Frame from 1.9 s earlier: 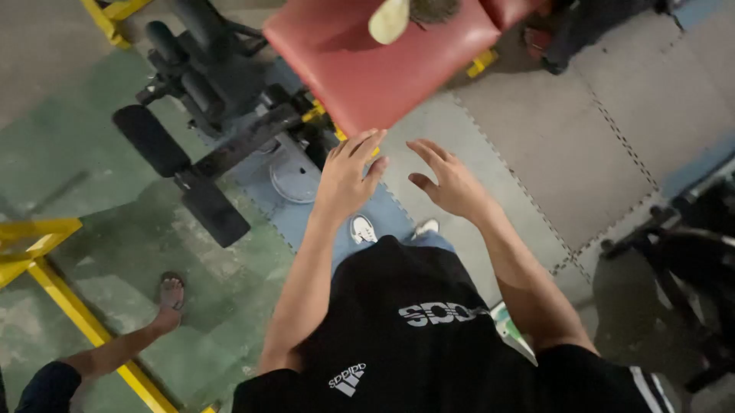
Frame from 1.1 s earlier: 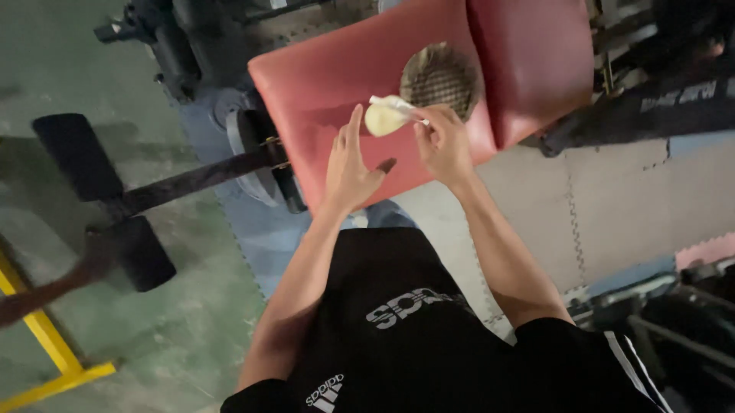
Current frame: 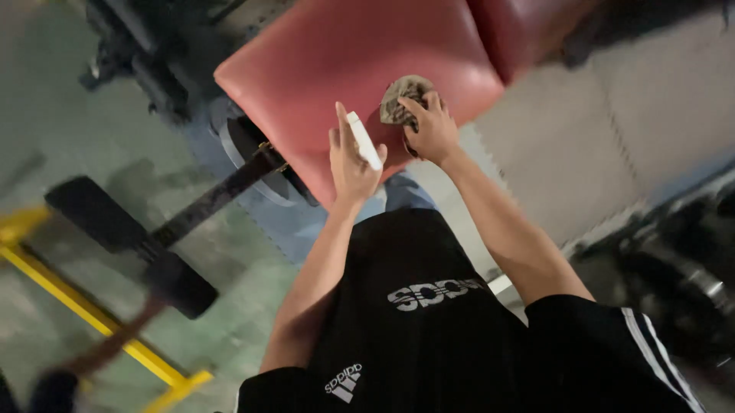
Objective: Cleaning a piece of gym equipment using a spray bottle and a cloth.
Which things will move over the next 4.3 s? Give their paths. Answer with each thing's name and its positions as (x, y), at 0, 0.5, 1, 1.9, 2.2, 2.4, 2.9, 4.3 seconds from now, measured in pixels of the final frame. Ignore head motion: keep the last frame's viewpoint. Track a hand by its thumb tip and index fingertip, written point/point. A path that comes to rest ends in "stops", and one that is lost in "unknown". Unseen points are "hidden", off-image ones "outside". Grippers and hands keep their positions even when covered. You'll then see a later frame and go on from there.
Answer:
pale yellow spray bottle with white trigger head: (363, 143) (393, 307) outside outside outside outside outside outside
brown checkered cloth: (407, 100) (424, 212) (457, 342) outside outside outside outside outside
left hand: (381, 147)/(335, 104) (393, 268)/(398, 235) (448, 391)/(468, 380) outside outside outside outside outside
right hand: (409, 129)/(402, 99) (429, 249)/(446, 229) (465, 397)/(487, 386) outside outside outside outside outside

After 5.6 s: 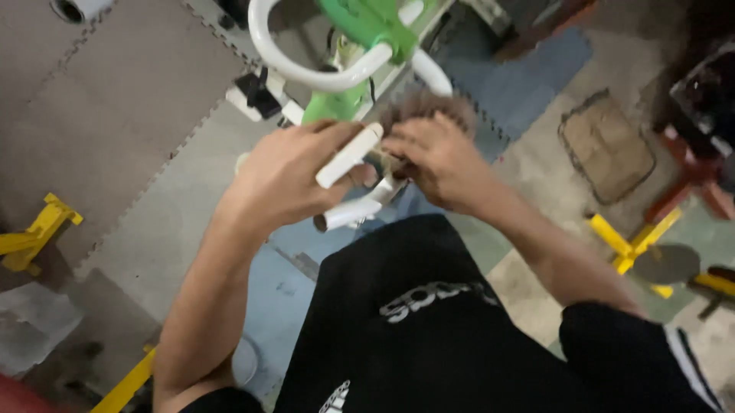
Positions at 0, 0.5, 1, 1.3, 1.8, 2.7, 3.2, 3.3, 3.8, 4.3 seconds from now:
pale yellow spray bottle with white trigger head: (339, 164) (398, 132) (407, 110) (375, 109) (312, 143) (306, 67) (351, 57) (353, 60) (350, 104) (340, 150)
brown checkered cloth: (419, 120) (414, 63) (432, 70) (417, 37) (324, 77) outside (267, 58) (284, 68) (276, 5) (279, 125)
left hand: (372, 174)/(370, 129) (424, 136)/(403, 110) (434, 113)/(402, 98) (402, 108)/(376, 89) (331, 133)/(309, 109) (324, 43)/(305, 83) (352, 18)/(337, 49) (353, 18)/(338, 49) (338, 67)/(317, 84) (323, 120)/(297, 137)
right hand: (405, 173)/(390, 148) (425, 82)/(411, 62) (447, 100)/(429, 81) (431, 58)/(416, 41) (332, 91)/(327, 72) outside (280, 58)/(287, 47) (294, 66)/(282, 56) (264, 1)/(278, 3) (289, 142)/(284, 121)

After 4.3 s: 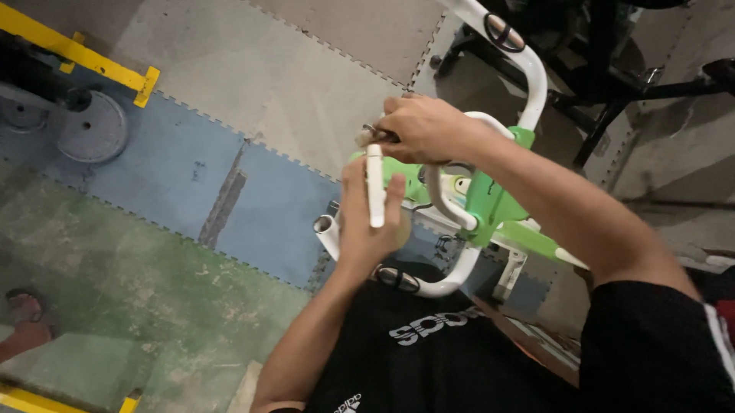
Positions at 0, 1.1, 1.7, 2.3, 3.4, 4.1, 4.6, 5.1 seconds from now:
pale yellow spray bottle with white trigger head: (378, 200) (382, 204) (379, 204) (398, 211) (485, 234) (518, 249) (513, 248) (515, 257)
brown checkered cloth: (379, 137) (394, 129) (444, 155) (432, 167) (494, 172) (521, 181) (534, 168) (530, 130)
left hand: (400, 179)/(377, 158) (406, 186)/(385, 160) (397, 180)/(383, 153) (422, 192)/(412, 166) (508, 223)/(500, 195) (543, 230)/(526, 214) (540, 228)/(495, 209) (536, 240)/(489, 208)
right hand: (367, 150)/(383, 139) (396, 135)/(404, 120) (394, 181)/(392, 143) (430, 205)/(433, 167) (463, 210)/(456, 186) (494, 220)/(493, 190) (509, 199)/(527, 157) (521, 162)/(526, 124)

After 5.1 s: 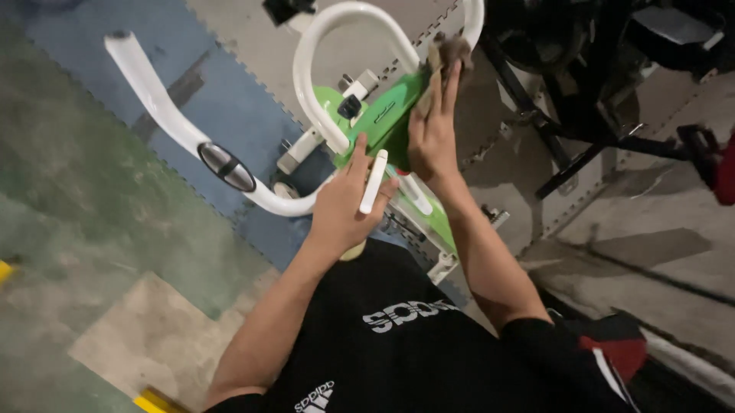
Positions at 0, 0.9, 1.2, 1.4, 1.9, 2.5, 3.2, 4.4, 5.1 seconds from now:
pale yellow spray bottle with white trigger head: (369, 197) (284, 259) (256, 269) (240, 283) (266, 265) (392, 194) (406, 164) (359, 88) outside
brown checkered cloth: (441, 71) (384, 163) (326, 177) (331, 157) (359, 175) (458, 123) (445, 95) (456, 12) outside
left hand: (395, 184)/(361, 135) (312, 243)/(301, 221) (283, 261)/(278, 236) (269, 276)/(262, 248) (297, 257)/(293, 228) (416, 181)/(402, 174) (430, 146)/(408, 147) (418, 0)/(405, 29) outside
right hand: (423, 107)/(439, 62) (360, 189)/(367, 164) (364, 175)/(335, 168) (389, 154)/(365, 146) (391, 163)/(371, 157) (480, 138)/(461, 131) (442, 90)/(430, 98) outside/(471, 4) outside

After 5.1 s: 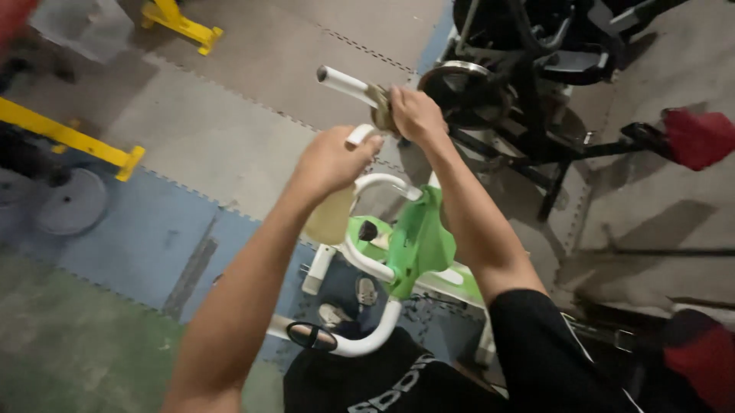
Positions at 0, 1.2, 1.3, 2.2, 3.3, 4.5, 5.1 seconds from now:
pale yellow spray bottle with white trigger head: (341, 186) (222, 122) (224, 120) (307, 27) (343, 25) (352, 76) (317, 113)
brown checkered cloth: (385, 110) (341, 83) (346, 84) (378, 111) (363, 107) (374, 167) (384, 172)
left hand: (379, 138)/(367, 155) (256, 92)/(255, 99) (259, 91)/(256, 99) (336, 34)/(333, 35) (354, 43)/(359, 49) (351, 113)/(360, 115) (323, 153)/(333, 148)
right hand: (396, 89)/(395, 87) (355, 72)/(359, 78) (359, 78)/(362, 80) (384, 89)/(387, 118) (368, 124)/(375, 112) (386, 192)/(404, 168) (378, 195)/(383, 183)

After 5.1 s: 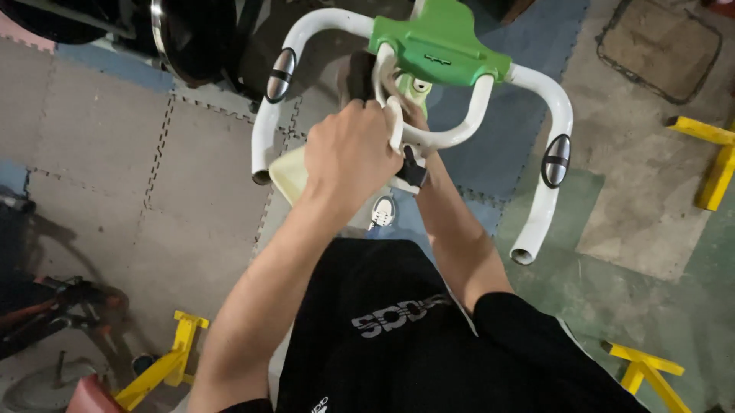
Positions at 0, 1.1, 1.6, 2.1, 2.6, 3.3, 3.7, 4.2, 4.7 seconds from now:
pale yellow spray bottle with white trigger head: (339, 155) (350, 178) (370, 161) (464, 163) (544, 171) (513, 196) (464, 227) (386, 216) (416, 181)
brown checkered cloth: (370, 80) (430, 106) (429, 95) (499, 108) (504, 108) (548, 155) (538, 172) (454, 193) (456, 143)
left hand: (390, 140)/(379, 131) (365, 166)/(367, 141) (385, 149)/(386, 118) (485, 156)/(468, 143) (563, 167)/(540, 162) (540, 187)/(528, 183) (488, 221)/(485, 212) (412, 185)/(409, 179) (429, 141)/(425, 129)
right hand: (400, 84)/(383, 80) (467, 115)/(458, 102) (433, 93)/(424, 78) (514, 117)/(501, 110) (535, 129)/(526, 123) (581, 177)/(567, 150) (585, 174)/(553, 147) (475, 199)/(477, 171) (460, 138)/(466, 113)

